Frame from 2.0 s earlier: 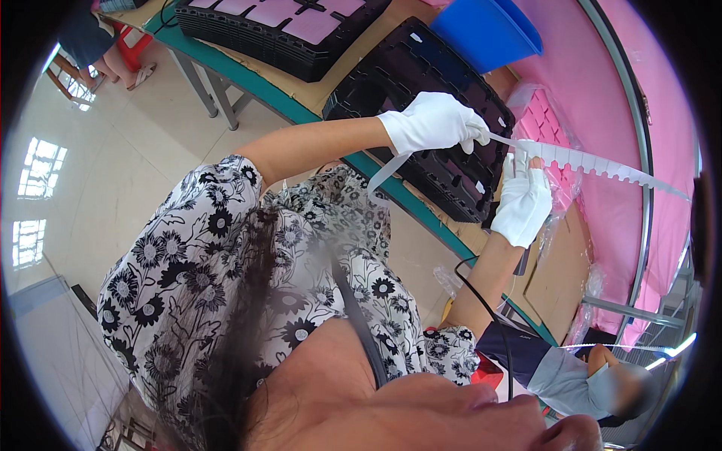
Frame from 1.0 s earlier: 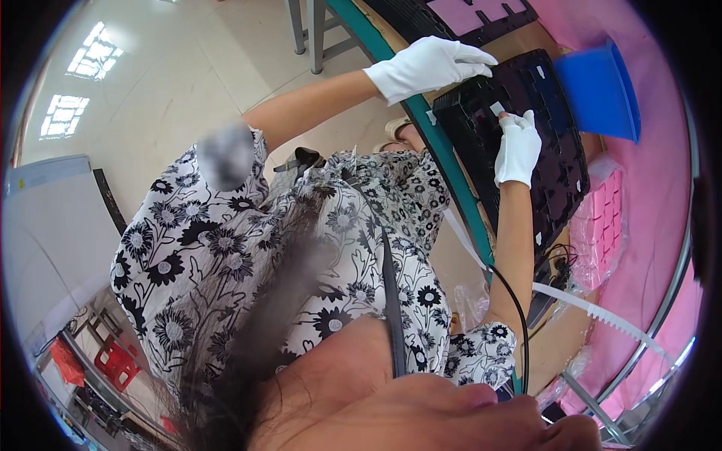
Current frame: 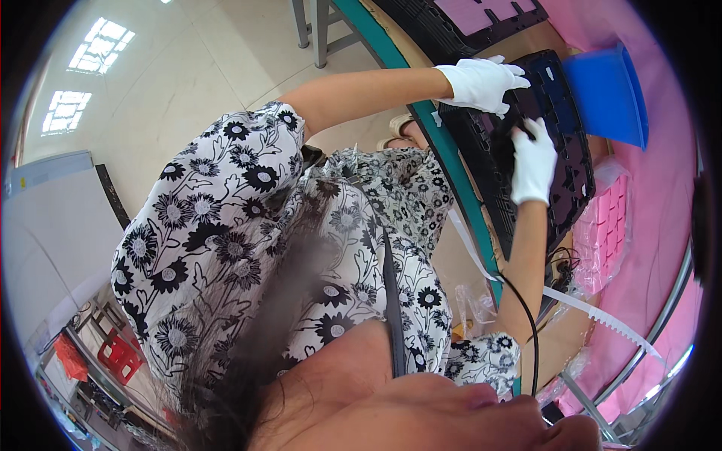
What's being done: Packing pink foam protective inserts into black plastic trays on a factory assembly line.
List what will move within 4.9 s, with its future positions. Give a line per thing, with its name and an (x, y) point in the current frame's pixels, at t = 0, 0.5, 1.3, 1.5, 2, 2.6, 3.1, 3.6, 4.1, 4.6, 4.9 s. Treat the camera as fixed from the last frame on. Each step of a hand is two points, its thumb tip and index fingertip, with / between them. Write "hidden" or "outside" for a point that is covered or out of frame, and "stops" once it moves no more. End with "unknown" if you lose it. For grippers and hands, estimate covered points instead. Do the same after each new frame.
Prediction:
left hand: (504, 108)/(527, 83) (498, 87)/(509, 71) (483, 78)/(489, 70) (485, 75)/(490, 68) (486, 74)/(492, 68) (487, 79)/(496, 73) stops
right hand: (521, 132)/(530, 124) (431, 320)/(426, 321) (510, 116)/(505, 113) (509, 121)/(503, 114) (499, 115)/(496, 113) (499, 118)/(496, 117) (498, 116)/(491, 113) (494, 114)/(492, 109) (500, 117)/(490, 111) (494, 112)/(491, 109) (493, 111)/(490, 110)

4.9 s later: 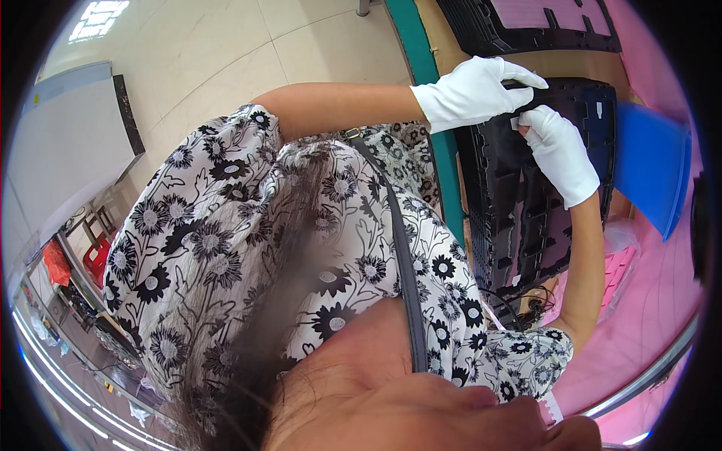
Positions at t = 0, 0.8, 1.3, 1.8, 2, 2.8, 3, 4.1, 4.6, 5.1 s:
small white tape tab: (516, 123) (516, 123) (512, 123) (518, 117) (553, 104) hidden hidden hidden hidden hidden
small white tape tab: (599, 109) (599, 109) (599, 109) (599, 109) (599, 109) (599, 109) (599, 109) (614, 136) hidden hidden
left hand: (529, 96)/(540, 88) (530, 97)/(540, 88) (527, 98)/(536, 88) (530, 96)/(540, 88) (541, 96)/(548, 83) (562, 136)/(572, 140) (543, 152)/(556, 158) (553, 142)/(564, 149) (536, 121)/(541, 130) (532, 145)/(532, 158)
right hand: (525, 127)/(523, 125) (529, 133)/(521, 123) (524, 128)/(521, 124) (529, 118)/(526, 116) (560, 110)/(557, 107) (604, 126)/(604, 117) (597, 123)/(597, 118) (610, 146)/(609, 138) (584, 163)/(587, 152) (570, 211)/(574, 202)

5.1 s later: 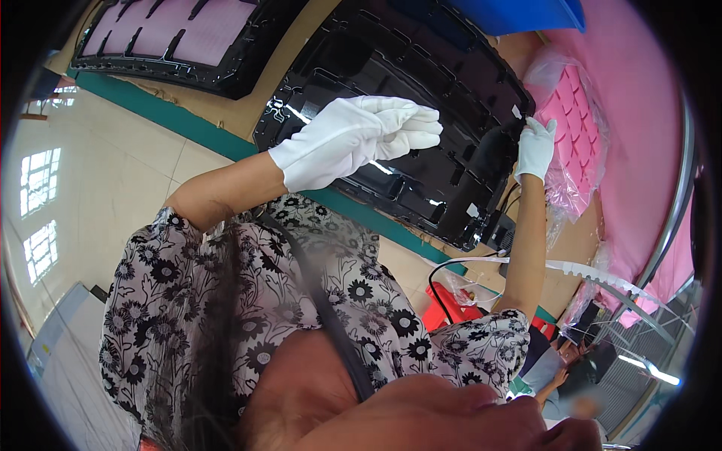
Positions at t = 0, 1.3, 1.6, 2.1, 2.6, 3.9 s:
small white tape tab: (516, 112) (516, 112) (516, 112) (516, 112) (516, 112) (524, 128)
left hand: (404, 107)/(425, 115) (412, 145)/(433, 152) (410, 156)/(433, 160) (414, 155)/(435, 161) (408, 150)/(434, 156) (377, 122)/(403, 128)
right hand: (529, 127)/(528, 116) (532, 124)/(532, 121) (533, 125)/(532, 120) (535, 127)/(536, 124) (543, 134)/(545, 125) (536, 125)/(532, 116)

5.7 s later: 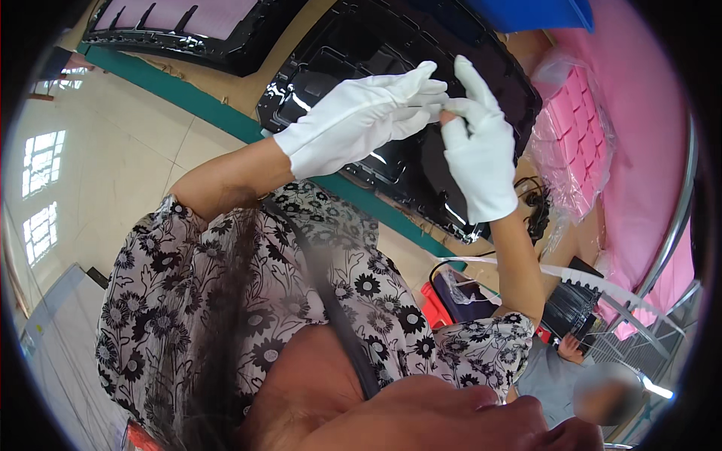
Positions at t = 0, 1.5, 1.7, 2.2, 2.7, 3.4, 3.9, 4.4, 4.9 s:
right hand: (450, 112)/(443, 104) (497, 150)/(498, 149) (497, 149)/(501, 151) (498, 156)/(506, 145) (498, 156)/(499, 148) (498, 151)/(501, 144) (501, 153)/(500, 142) (505, 148)/(500, 141) (505, 145)/(497, 140)

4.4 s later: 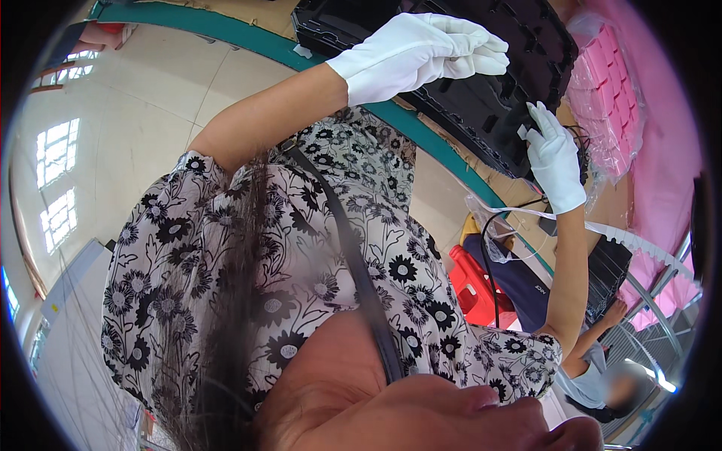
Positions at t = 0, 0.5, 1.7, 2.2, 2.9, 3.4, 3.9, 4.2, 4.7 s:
small white tape tab: (523, 132) (523, 132) (520, 126) (524, 59) hidden hidden hidden hidden hidden
pink foam insert sheet: (609, 94) (609, 94) (609, 94) (609, 94) (609, 94) (609, 94) (640, 91) (634, 96) (632, 77)
left hand: (475, 44)/(497, 48) (473, 34)/(492, 42) (465, 37)/(488, 41) (511, 28)/(514, 47) unknown
right hand: (538, 140)/(533, 132) (538, 136)/(530, 131) (535, 122)/(529, 120) (532, 63)/(523, 54) (524, 43)/(527, 20) (551, 5)/outside (613, 46)/(619, 57) (608, 58)/(609, 67) (652, 91)/(647, 97)

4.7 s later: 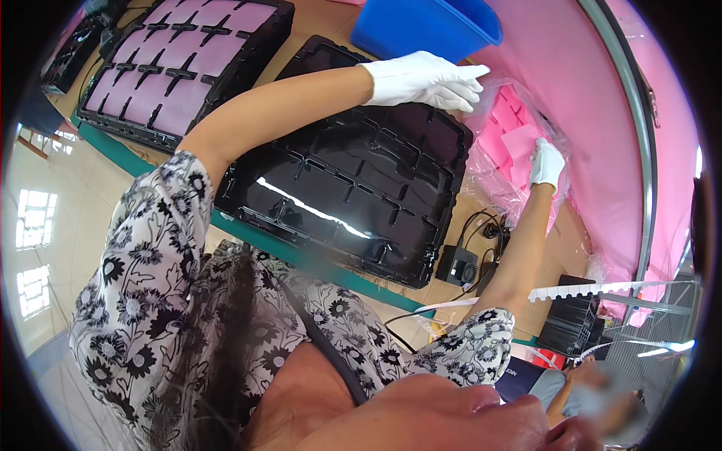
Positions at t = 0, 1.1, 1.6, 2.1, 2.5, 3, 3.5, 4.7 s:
pink foam insert sheet: (513, 141) (475, 138) (457, 110) (423, 109) (390, 159) (367, 167) stops
left hand: (478, 73)/(476, 89) (439, 106)/(434, 107) (417, 64)/(410, 70) (362, 85)/(359, 76) (342, 126)/(332, 128) (332, 119)/(323, 112) (331, 120)/(322, 113) (365, 110)/(350, 99)
right hand: (536, 139)/(533, 147) (539, 142)/(541, 152) (531, 157)/(531, 137) (472, 171)/(466, 156) (432, 186)/(429, 186) (436, 185)/(432, 185) (436, 186)/(437, 183) (442, 162)/(447, 156)

